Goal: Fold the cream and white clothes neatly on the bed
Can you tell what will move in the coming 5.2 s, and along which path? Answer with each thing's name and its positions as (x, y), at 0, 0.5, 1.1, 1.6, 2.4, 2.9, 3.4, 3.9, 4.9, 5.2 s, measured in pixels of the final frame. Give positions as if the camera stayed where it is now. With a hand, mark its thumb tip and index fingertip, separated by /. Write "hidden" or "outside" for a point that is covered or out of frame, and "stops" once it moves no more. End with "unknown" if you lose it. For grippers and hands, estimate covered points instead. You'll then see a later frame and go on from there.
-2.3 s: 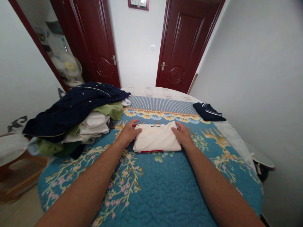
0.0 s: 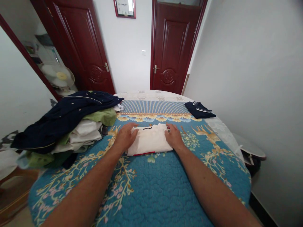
cream T-shirt with red print: (151, 139) (146, 141) (147, 141) (149, 140) (149, 140) (151, 140) (150, 140) (151, 138) (141, 133) (135, 130)
left hand: (137, 129)/(139, 126) (131, 129)/(130, 132) (129, 129)/(129, 126) (145, 140)/(143, 131) (119, 126)/(121, 124) (140, 138)/(141, 139) (132, 132)/(135, 132) (151, 146)/(152, 136) (135, 131)/(139, 127) (127, 128)/(132, 122)
right hand: (167, 131)/(166, 124) (159, 135)/(157, 130) (159, 135)/(159, 128) (155, 140)/(157, 130) (165, 134)/(169, 131) (165, 135)/(169, 141) (163, 135)/(164, 137) (162, 133)/(161, 132) (158, 131)/(157, 131) (156, 131)/(149, 143)

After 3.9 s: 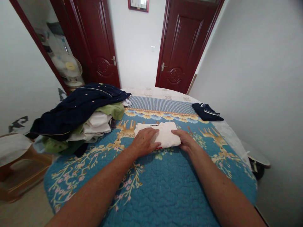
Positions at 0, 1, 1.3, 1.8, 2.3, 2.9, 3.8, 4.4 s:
cream T-shirt with red print: (160, 135) (151, 129) (144, 126) (148, 126) (144, 121) (168, 133) (183, 138) (213, 133)
left hand: (160, 143)/(160, 133) (145, 127)/(149, 123) (137, 123)/(142, 118) (141, 123)/(144, 116) (144, 124)/(149, 122) (162, 149)/(170, 130) (157, 140)/(163, 137) (156, 138)/(158, 138)
right hand: (171, 131)/(169, 130) (168, 129)/(166, 129) (165, 129)/(157, 140) (165, 129)/(167, 124) (157, 136)/(155, 129) (177, 122)/(164, 123) (195, 135)/(191, 129) (226, 128)/(222, 123)

